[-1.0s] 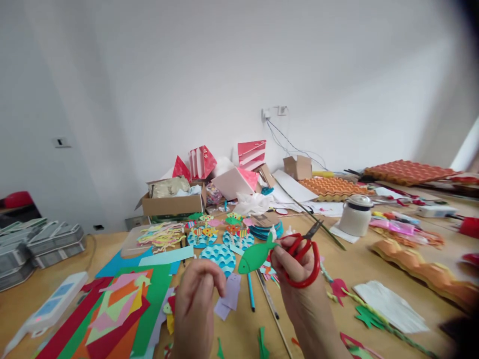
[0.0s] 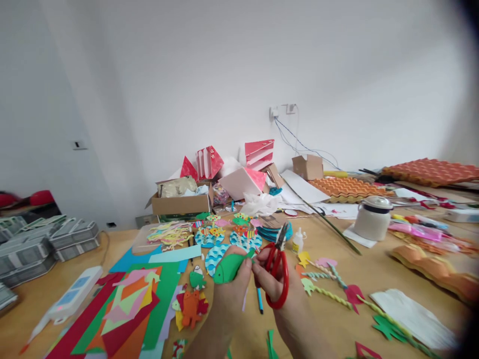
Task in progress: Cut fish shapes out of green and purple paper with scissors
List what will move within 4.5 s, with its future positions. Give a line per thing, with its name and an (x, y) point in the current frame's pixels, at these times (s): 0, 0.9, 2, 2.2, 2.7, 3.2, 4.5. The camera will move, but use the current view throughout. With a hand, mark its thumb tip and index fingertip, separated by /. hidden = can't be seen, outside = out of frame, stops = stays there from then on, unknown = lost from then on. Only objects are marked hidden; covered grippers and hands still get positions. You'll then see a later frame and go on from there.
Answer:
green paper fish: (231, 266) (235, 301) (241, 279) (239, 278) stops
red-handled scissors: (276, 267) (275, 270) (258, 283) (254, 314) (255, 313) (256, 313) (253, 318)
left hand: (249, 259)/(250, 264) (242, 280)/(244, 287) (229, 257)/(226, 262) (226, 256)/(223, 262) (226, 256)/(223, 263) (226, 257)/(224, 265) (228, 259)/(223, 269)
right hand: (249, 262)/(259, 260) (253, 273)/(260, 272) (245, 269)/(243, 282) (229, 290)/(233, 307) (230, 296)/(230, 311) (231, 293)/(235, 309) (231, 280)/(220, 296)

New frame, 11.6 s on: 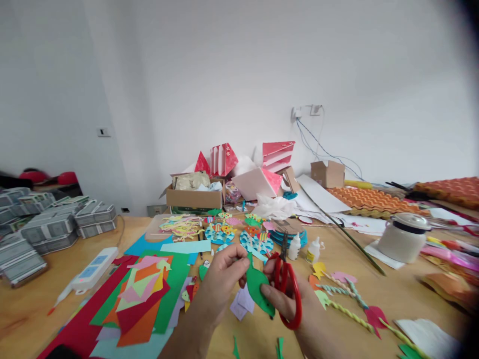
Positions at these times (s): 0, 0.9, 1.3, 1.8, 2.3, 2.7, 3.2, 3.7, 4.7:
green paper fish: (257, 285) (240, 272) (238, 272) (237, 271) (237, 273) (237, 272) (236, 273) stops
red-handled scissors: (285, 281) (265, 292) (263, 293) stops
left hand: (249, 258)/(247, 266) (242, 253)/(236, 264) (237, 252)/(230, 265) (238, 254)/(231, 263) (241, 253)/(236, 264) stops
right hand: (260, 284)/(264, 275) (249, 286)/(258, 310) (247, 289)/(252, 316) (248, 289)/(254, 317) (246, 291)/(254, 317) (245, 289)/(254, 317) (247, 290)/(255, 320) (248, 291)/(261, 316) (248, 293)/(260, 316)

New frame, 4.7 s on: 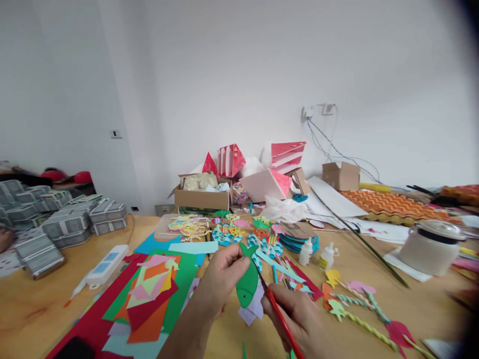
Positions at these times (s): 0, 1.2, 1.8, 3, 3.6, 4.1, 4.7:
left hand: (252, 257)/(250, 270) (249, 256)/(246, 265) (255, 257)/(252, 260) (257, 267)/(254, 269) (259, 265)/(259, 266) (258, 267)/(256, 265) (257, 268)/(256, 266)
right hand: (260, 299)/(273, 324) (261, 296)/(278, 322) (259, 295)/(273, 324) (260, 293)/(274, 318) (265, 292)/(270, 308) (267, 295)/(271, 306) (269, 293)/(271, 302)

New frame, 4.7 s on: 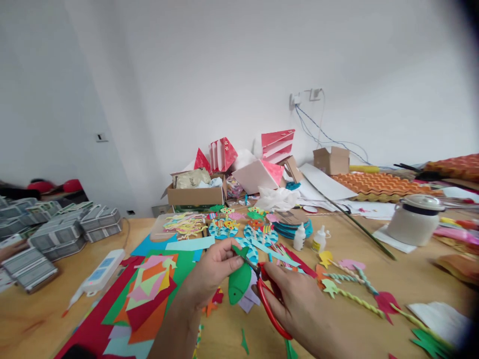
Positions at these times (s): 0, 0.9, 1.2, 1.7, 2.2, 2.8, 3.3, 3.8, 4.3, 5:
green paper fish: (240, 278) (250, 267) (243, 273) (259, 284) (263, 290) (261, 294) (257, 288) (256, 280) (258, 282) (264, 293)
red-handled scissors: (265, 294) (278, 289) (282, 280) (299, 270) (301, 269) (296, 275) (301, 272) (296, 269) (294, 273) (301, 265)
left hand: (247, 258)/(246, 257) (242, 241)/(247, 254) (245, 249)/(238, 261) (259, 260)/(253, 272) (262, 267)/(256, 279) (261, 268)/(254, 278) (255, 261)/(247, 271) (255, 256)/(248, 267) (256, 256)/(250, 267) (267, 269)/(264, 274)
right hand: (261, 280)/(264, 288) (258, 275)/(272, 293) (266, 274)/(276, 294) (268, 274)/(273, 260) (268, 271)/(278, 259) (272, 274)/(274, 267) (274, 266)/(278, 269) (269, 269)/(273, 269) (269, 272)/(273, 269) (276, 261)/(279, 263)

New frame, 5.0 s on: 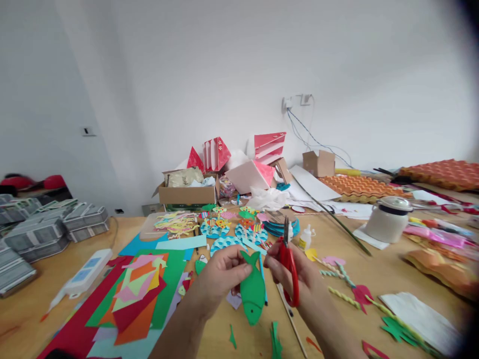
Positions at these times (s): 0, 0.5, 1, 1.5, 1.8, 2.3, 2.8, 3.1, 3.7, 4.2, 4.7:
green paper fish: (252, 288) (252, 270) (257, 271) (250, 272) (248, 274) (250, 278) (250, 279) (249, 276) stops
red-handled scissors: (287, 261) (281, 269) (274, 297) (272, 309) (270, 306) (274, 313) (273, 313) (270, 313) (268, 309) (273, 314) (269, 313)
left hand: (255, 266)/(253, 270) (246, 258)/(243, 258) (240, 256)/(238, 262) (237, 254)/(235, 262) (236, 254)/(234, 262) (238, 255)/(233, 263) stops
right hand: (264, 258)/(267, 259) (252, 272)/(261, 265) (257, 267)/(258, 280) (247, 286)/(249, 301) (244, 283)/(251, 303) (245, 285)/(247, 305) (241, 286)/(250, 305) (240, 281)/(246, 303) (241, 280)/(254, 301) (241, 282)/(243, 306) (239, 284)/(249, 307)

